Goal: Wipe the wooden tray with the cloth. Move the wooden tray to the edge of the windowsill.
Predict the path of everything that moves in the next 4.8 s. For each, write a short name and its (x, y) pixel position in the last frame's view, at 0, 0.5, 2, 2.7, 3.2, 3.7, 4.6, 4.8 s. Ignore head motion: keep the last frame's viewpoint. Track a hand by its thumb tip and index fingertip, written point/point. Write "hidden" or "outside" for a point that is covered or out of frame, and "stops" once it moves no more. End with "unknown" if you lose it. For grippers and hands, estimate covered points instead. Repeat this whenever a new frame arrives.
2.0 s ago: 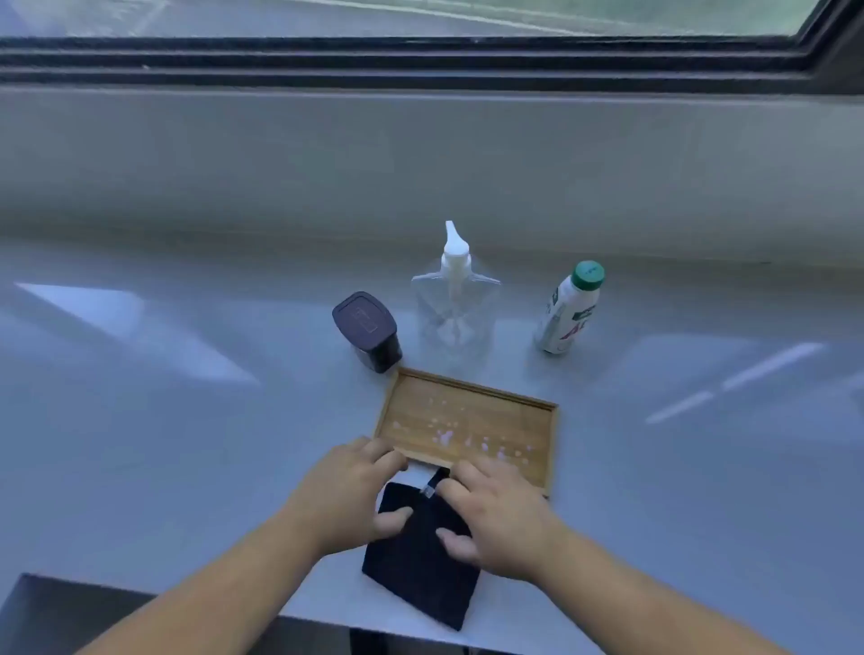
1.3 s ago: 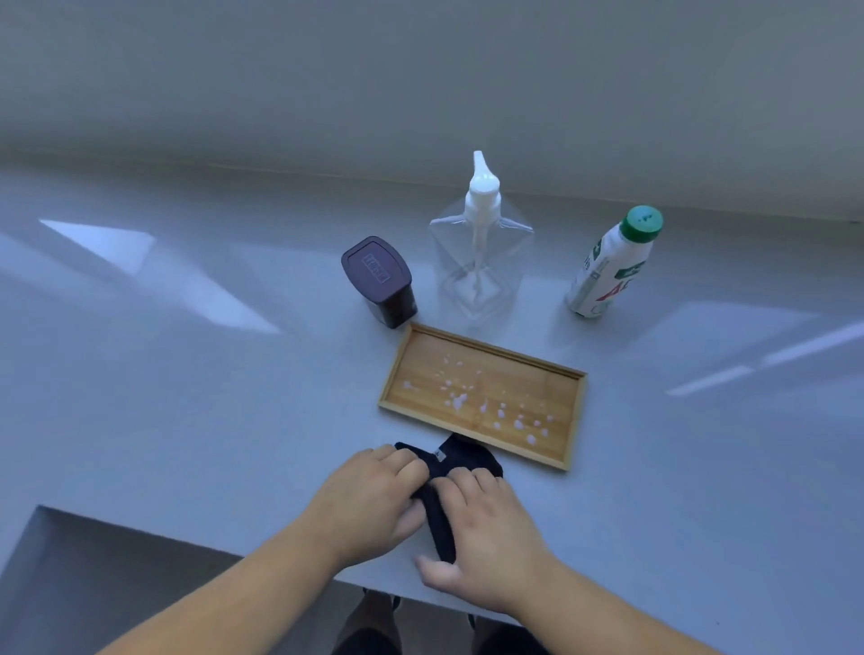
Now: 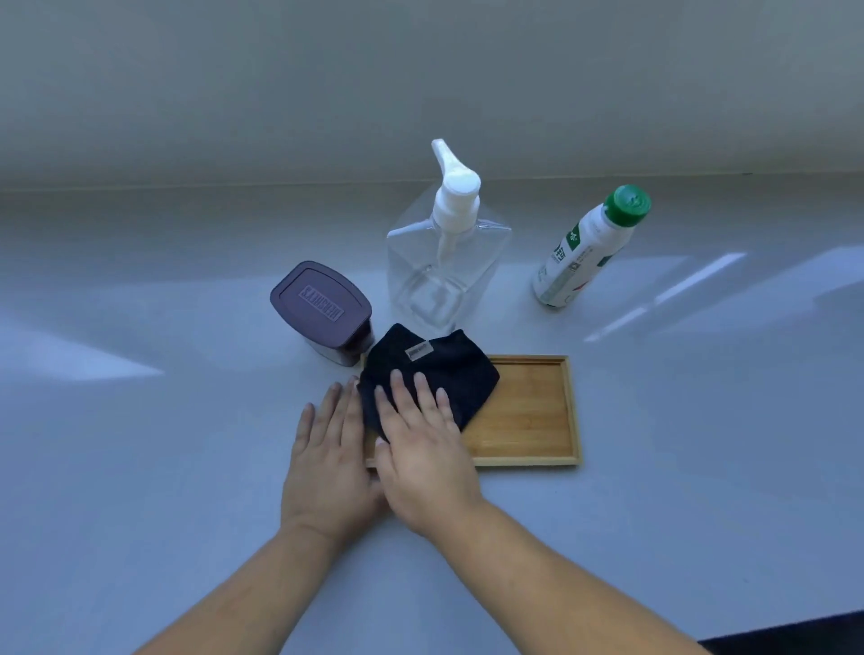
dark navy cloth: (425, 381) (473, 381) (535, 385) (493, 406) (447, 573) (462, 576) stops
wooden tray: (473, 411) (473, 411) (473, 411) (473, 411) (473, 411) (467, 408) (517, 405) (551, 397)
left hand: (384, 446)/(352, 388) (416, 454)/(355, 384) (424, 461)/(357, 386) (424, 464)/(357, 387) (403, 466)/(349, 407) (387, 417)/(359, 415) (435, 437)/(419, 419) (482, 436)/(455, 412)
right hand: (383, 435)/(382, 384) (439, 423)/(434, 379) (522, 430)/(517, 386) (500, 462)/(473, 422) outside/(440, 627) (621, 384)/(590, 374) (696, 373)/(644, 374) (736, 359)/(681, 361)

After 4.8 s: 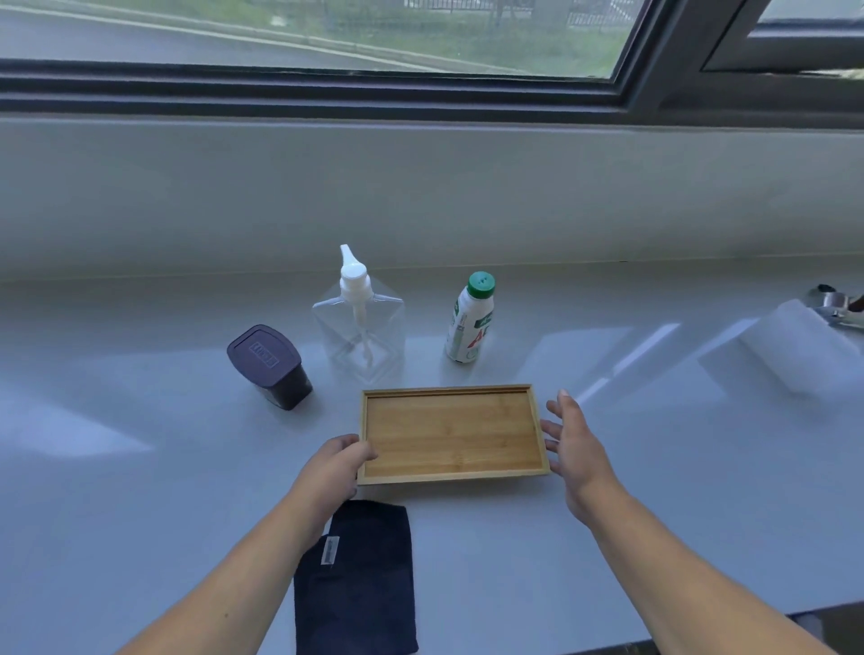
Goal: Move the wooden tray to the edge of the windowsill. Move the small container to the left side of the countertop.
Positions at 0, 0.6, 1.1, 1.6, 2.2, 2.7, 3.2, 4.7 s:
wooden tray: (452, 434) (551, 396) (591, 337) (566, 294) (562, 288) stops
small container with dark purple lid: (271, 367) (271, 367) (271, 367) (271, 367) (271, 367) (271, 367) (271, 367) (203, 380)
left hand: (373, 453)/(365, 442) (511, 407)/(496, 401) (566, 341)/(557, 342) (550, 284)/(512, 293) (555, 278)/(522, 281) (555, 366)/(539, 355) (294, 439)/(275, 411) (209, 403)/(173, 361)
right hand: (563, 392)/(544, 399) (659, 355)/(631, 366) (697, 292)/(663, 309) (658, 249)/(636, 263) (644, 249)/(633, 257) (614, 350)/(613, 337) (405, 416)/(412, 393) (217, 413)/(253, 382)

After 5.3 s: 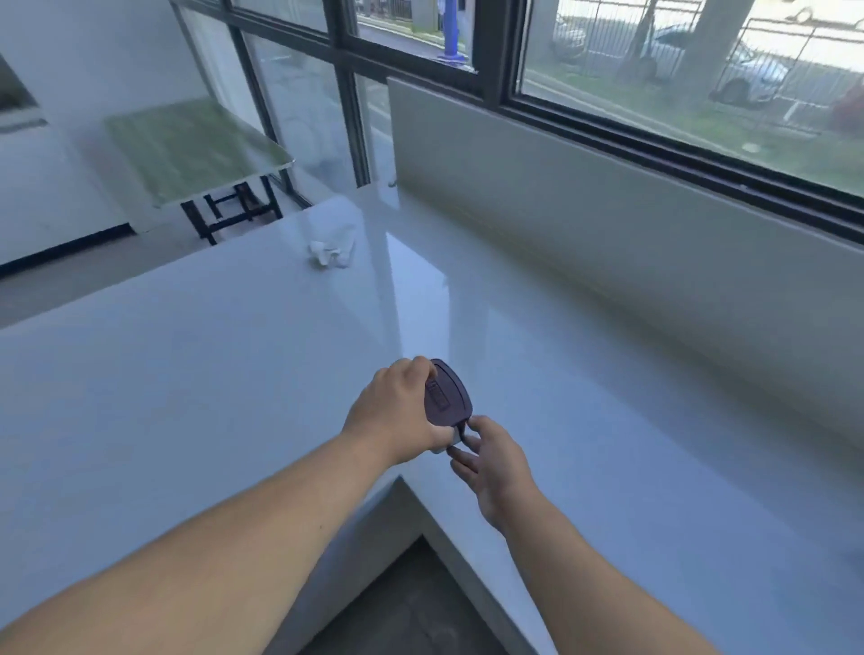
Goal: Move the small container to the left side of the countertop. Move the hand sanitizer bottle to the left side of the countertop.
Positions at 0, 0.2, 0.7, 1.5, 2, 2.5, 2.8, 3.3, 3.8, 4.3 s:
small container with dark purple lid: (444, 402) (295, 402) outside outside stops
clear hand sanitizer pump bottle: outside outside outside outside outside outside outside (654, 396) (214, 327) (21, 394)
left hand: (452, 435)/(433, 378) (299, 432)/(275, 382) outside (215, 416)/(212, 405) (772, 519)/(754, 464) outside outside (688, 421)/(637, 345) (205, 345)/(159, 300) (19, 409)/outside
right hand: (468, 431)/(456, 430) (321, 423)/(310, 423) (20, 502)/(10, 506) (289, 428)/(297, 422) (859, 584)/outside outside outside (675, 441)/(663, 443) (241, 361)/(249, 367) (74, 415)/(91, 420)

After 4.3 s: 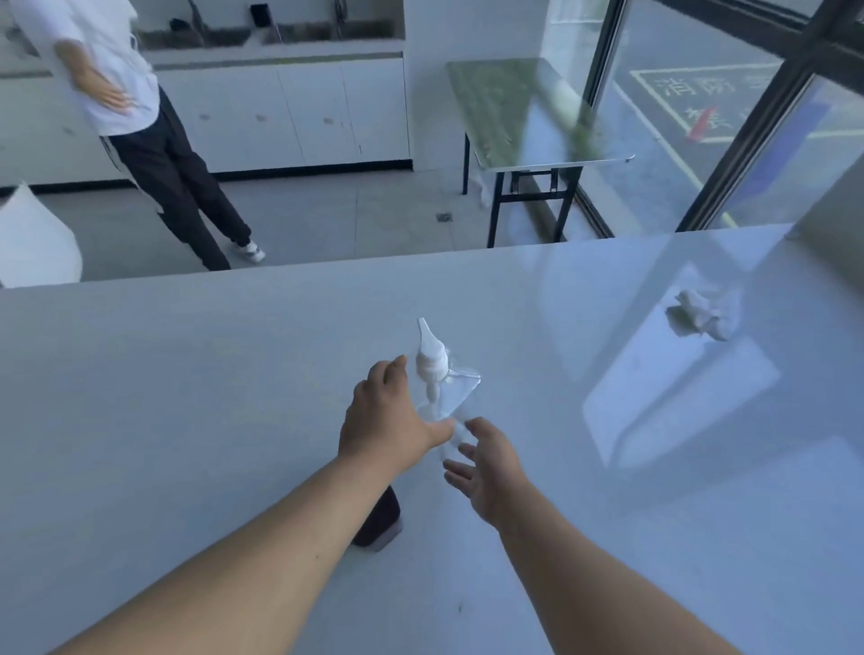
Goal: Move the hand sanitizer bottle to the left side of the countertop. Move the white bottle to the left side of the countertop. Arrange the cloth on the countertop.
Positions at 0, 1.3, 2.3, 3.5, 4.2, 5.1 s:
white bottle with green cap: hidden hidden hidden (819, 598) (501, 466) (514, 491)
left hand: (452, 420)/(395, 353) outside unknown
right hand: (465, 428)/(465, 432) outside unknown

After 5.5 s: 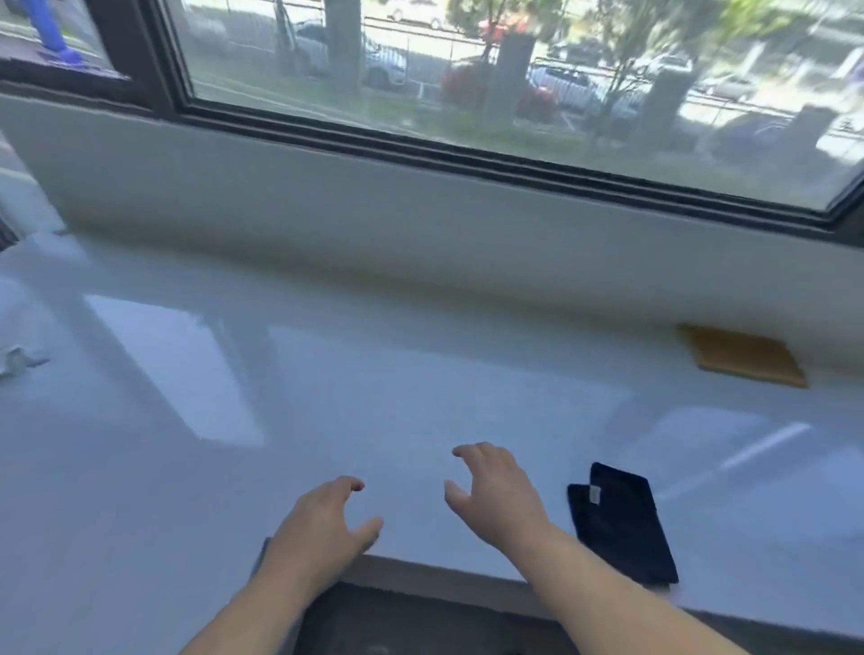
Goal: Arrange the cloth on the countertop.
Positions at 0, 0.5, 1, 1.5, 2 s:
dark navy cloth: (622, 529) (604, 537) (601, 543) (564, 456) (554, 418)
left hand: (378, 516)/(364, 479) (627, 525)/(601, 496) (616, 504)/(603, 502) (555, 416)/(546, 424) (569, 398)/(560, 375)
right hand: (449, 478)/(456, 447) (664, 521)/(658, 495) (646, 504)/(644, 498) (602, 419)/(601, 417) (590, 399)/(584, 374)

